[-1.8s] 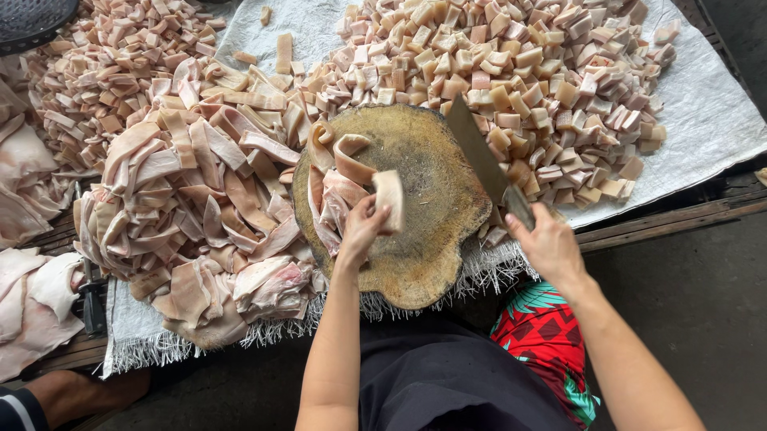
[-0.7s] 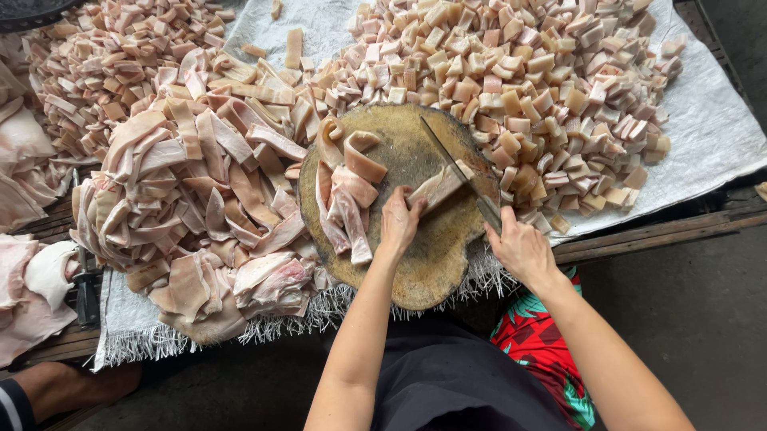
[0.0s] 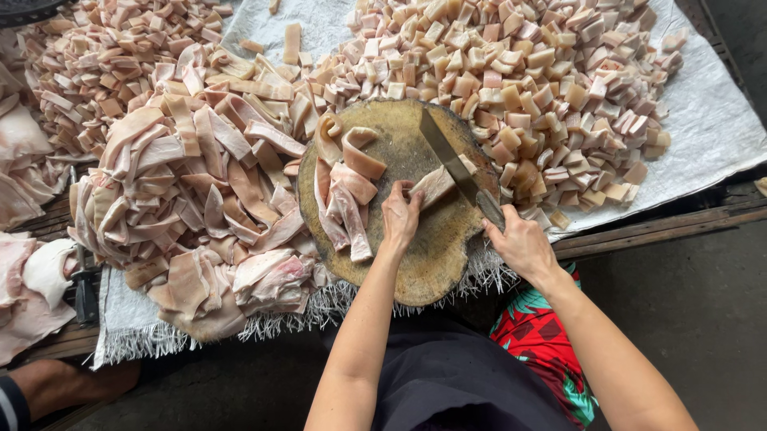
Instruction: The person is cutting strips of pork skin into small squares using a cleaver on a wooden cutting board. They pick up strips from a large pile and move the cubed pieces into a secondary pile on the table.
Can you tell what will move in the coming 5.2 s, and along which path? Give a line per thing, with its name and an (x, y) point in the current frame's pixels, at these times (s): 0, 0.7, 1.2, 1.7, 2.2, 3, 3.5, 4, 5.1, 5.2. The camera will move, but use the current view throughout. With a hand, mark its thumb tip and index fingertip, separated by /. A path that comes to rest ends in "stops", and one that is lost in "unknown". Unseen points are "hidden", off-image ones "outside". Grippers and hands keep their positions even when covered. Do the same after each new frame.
steel cleaver: (455, 165) (450, 155) (440, 167) (429, 176) (493, 138) (503, 134) (481, 174) (480, 170) (435, 139) (441, 164)
wide pork skin strip: (439, 182) (438, 181) (444, 174) (451, 172) (450, 169) hidden hidden hidden hidden hidden
curved tan pork skin strip: (360, 154) (360, 154) (360, 154) (360, 154) (360, 154) (360, 154) (373, 149) (427, 190) (423, 185) (424, 183)
left hand: (421, 192)/(411, 185) (423, 187)/(416, 182) (422, 185)/(416, 182) (420, 186)/(418, 180) (435, 192)/(409, 171) (397, 114)/(393, 84) (374, 153)/(365, 160) (412, 194)/(402, 193) (399, 197)/(393, 191) (397, 197)/(393, 192)
right hand: (486, 223)/(499, 221) (480, 219)/(492, 217) (471, 227)/(487, 225) (457, 231)/(474, 228) (508, 213)/(523, 213) (515, 211)/(524, 211) (499, 237)/(516, 238) (498, 235)/(515, 231) (468, 216)/(483, 215) (473, 221)/(487, 224)

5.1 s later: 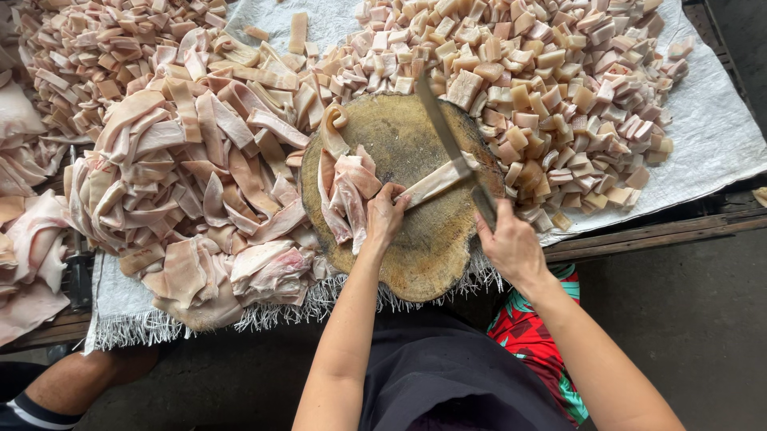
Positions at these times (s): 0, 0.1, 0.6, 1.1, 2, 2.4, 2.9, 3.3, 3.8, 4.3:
steel cleaver: (449, 138) (453, 163) (450, 157) (455, 132) (437, 176) (523, 152) (541, 117) (526, 135) (489, 173) (493, 167)
curved tan pork skin strip: (434, 183) (435, 181) (439, 181) (446, 183) (459, 174) (469, 166) hidden hidden hidden hidden
curled pork skin strip: (333, 128) (333, 128) (333, 128) (333, 128) (333, 128) (333, 128) (333, 128) (342, 122) (353, 116) (442, 184)
left hand: (408, 194)/(402, 188) (407, 194)/(402, 189) (414, 191)/(411, 186) (421, 192)/(420, 188) (422, 194)/(420, 192) (466, 199)/(433, 167) (515, 92)/(487, 47) (346, 103)/(342, 85) (351, 130)/(352, 131) (423, 175)/(430, 182)
right hand: (479, 216)/(493, 217) (483, 221)/(495, 225) (477, 223)/(491, 221) (481, 223)/(492, 218) (472, 237)/(484, 239) (524, 224)/(539, 220) (537, 196)/(539, 200) (538, 213)/(550, 207) (508, 239)/(522, 229) (510, 234)/(521, 225)

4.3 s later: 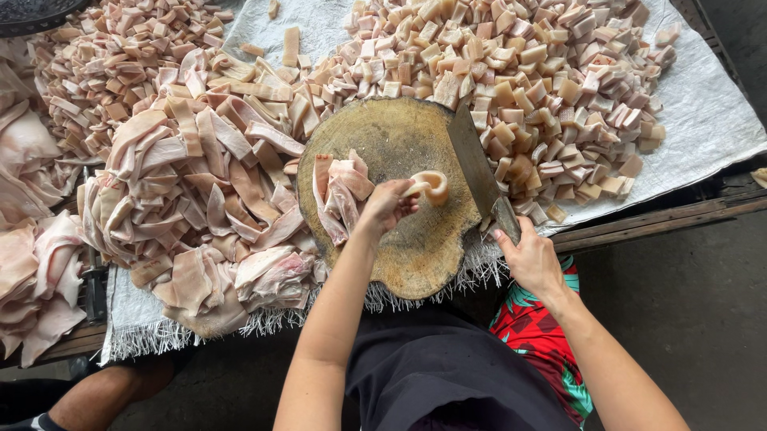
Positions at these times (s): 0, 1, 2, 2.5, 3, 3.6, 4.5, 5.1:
steel cleaver: (476, 168) (463, 179) (457, 150) (445, 163) (438, 175) (431, 176) (458, 164) (427, 152)
left hand: (410, 179)/(419, 185) (410, 175)/(405, 167) (420, 177)/(415, 170) (411, 187)/(407, 180) (415, 191)/(408, 182) (409, 196)/(408, 191) (415, 194)/(413, 192) (410, 197)/(406, 188)
right hand: (497, 232)/(508, 222) (489, 239)/(506, 222) (485, 223)/(499, 207) (473, 220)/(485, 218) (467, 233)/(482, 218) (464, 231)/(477, 221) (480, 229)/(485, 233) (464, 238)/(474, 224)

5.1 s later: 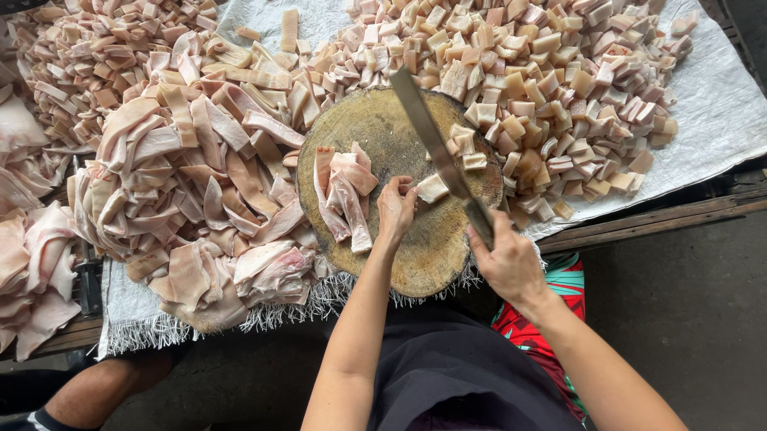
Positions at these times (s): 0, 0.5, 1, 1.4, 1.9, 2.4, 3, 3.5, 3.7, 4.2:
steel cleaver: (435, 144) (439, 147) (440, 201) (493, 105) (478, 162) (461, 137) (469, 134) (455, 158) (453, 121) (457, 150)
flat pale pink pork skin strip: hidden hidden (344, 172) (341, 157) (427, 178) (444, 182) (441, 183) stops
left hand: (414, 189)/(410, 181) (413, 187)/(412, 181) (369, 188)/(358, 157) (349, 156)/(344, 149) (419, 182)/(406, 164) (423, 185)/(421, 183) (426, 182)/(423, 181) stops
right hand: (472, 235)/(482, 220) (472, 219)/(482, 213) (487, 247)/(498, 237) (515, 165)/(530, 165) (499, 230)/(516, 220) (489, 217)/(502, 209) (494, 210)/(506, 204) (484, 217)/(497, 212) (483, 213)/(495, 201) (484, 213)/(495, 210)

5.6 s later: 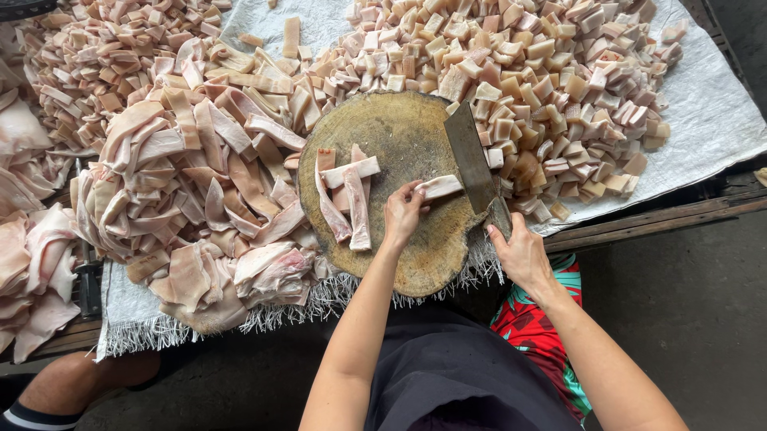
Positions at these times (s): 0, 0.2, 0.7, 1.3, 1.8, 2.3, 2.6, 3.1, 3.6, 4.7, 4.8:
steel cleaver: (473, 165) (460, 157) (442, 166) (431, 170) (454, 119) (454, 142) (447, 143) (460, 161) (460, 165) (431, 174) (434, 170)
short pork skin strip: (439, 187) (435, 189) (430, 192) (436, 186) (440, 186) (432, 191) (434, 169) hidden hidden hidden hidden
flat white pork skin strip: (350, 171) (350, 171) (350, 171) (350, 171) (350, 171) (350, 171) (350, 171) (356, 169) (398, 155) (425, 195) (420, 200)
left hand: (421, 193)/(420, 184) (419, 196)/(418, 193) (417, 197)/(416, 197) (424, 190)/(421, 190) (426, 193)/(426, 192) (425, 190)/(424, 191) (389, 170)/(389, 158) (340, 189)/(337, 175) (394, 179)/(398, 187) (401, 203)/(399, 198) (402, 202)/(401, 198)
right hand: (489, 226)/(504, 223) (485, 221)/(499, 211) (470, 225)/(485, 216) (462, 233)/(477, 223) (482, 217)/(494, 211) (481, 217)/(492, 213) (478, 224)/(490, 215) (485, 224)/(499, 224) (484, 226)/(501, 220) (461, 231)/(475, 228) (465, 228)/(477, 226)

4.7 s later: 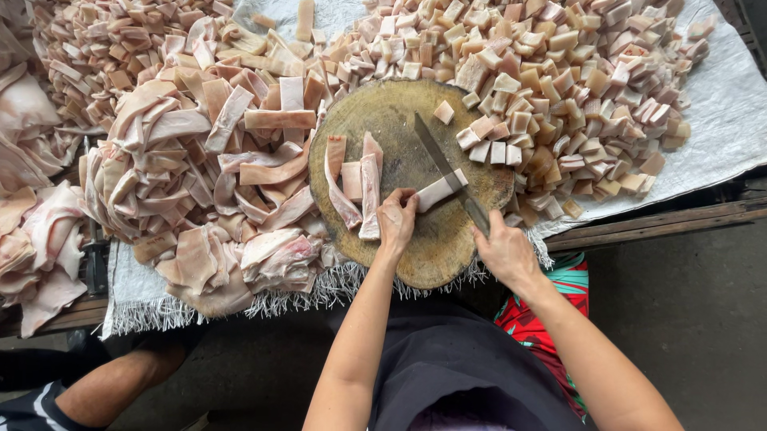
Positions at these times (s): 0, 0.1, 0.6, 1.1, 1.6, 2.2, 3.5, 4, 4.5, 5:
steel cleaver: (447, 170) (451, 165) (448, 165) (441, 162) (463, 141) (472, 167) (439, 167) (447, 115) (471, 140) (448, 175)
long pink pork skin strip: (369, 198) (369, 198) (369, 198) (369, 198) (369, 198) (378, 209) (411, 202) (424, 197) (411, 206) (422, 204)
left hand: (414, 198)/(412, 193) (415, 197)/(413, 193) (423, 189)/(423, 186) (429, 185)/(431, 183) (399, 186)/(395, 172) (388, 216)/(370, 212) (390, 206)/(385, 200) (404, 204)/(401, 197) (400, 210)/(398, 203) (408, 207)/(404, 202)
right hand: (475, 229)/(489, 226) (480, 226)/(491, 225) (476, 223)/(490, 221) (467, 223)/(486, 211) (495, 223)/(504, 219) (500, 228)/(517, 226) (470, 220)/(487, 214) (484, 209)/(497, 206) (499, 210)/(513, 207) (476, 232)/(494, 225)

